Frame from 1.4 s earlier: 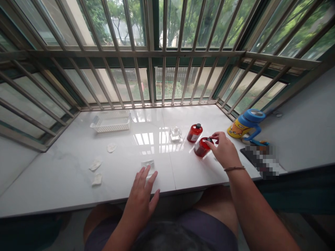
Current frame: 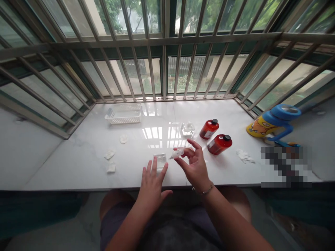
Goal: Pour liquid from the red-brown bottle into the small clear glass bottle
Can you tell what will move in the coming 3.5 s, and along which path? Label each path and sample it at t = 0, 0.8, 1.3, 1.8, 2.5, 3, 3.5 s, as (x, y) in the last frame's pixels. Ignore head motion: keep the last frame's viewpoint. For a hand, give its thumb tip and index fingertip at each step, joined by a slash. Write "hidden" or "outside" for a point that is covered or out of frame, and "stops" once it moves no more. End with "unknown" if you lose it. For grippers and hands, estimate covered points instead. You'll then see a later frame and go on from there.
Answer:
small square clear glass bottle: (160, 162) (160, 162) (160, 162) (160, 162) (159, 163) (159, 164) (187, 148)
small clear bottle stopper: (177, 153) (161, 160) (160, 159) (160, 159) (160, 159) (159, 160) (188, 143)
left hand: (167, 188)/(167, 164) (166, 186)/(166, 165) (165, 185)/(167, 164) (165, 185)/(167, 164) (164, 184)/(165, 168) (165, 184)/(166, 167) (159, 202)/(162, 201)
right hand: (175, 158)/(187, 141) (161, 163)/(166, 147) (167, 166)/(168, 152) (168, 166)/(170, 152) (160, 162)/(162, 153) (159, 161)/(165, 159) (187, 143)/(194, 143)

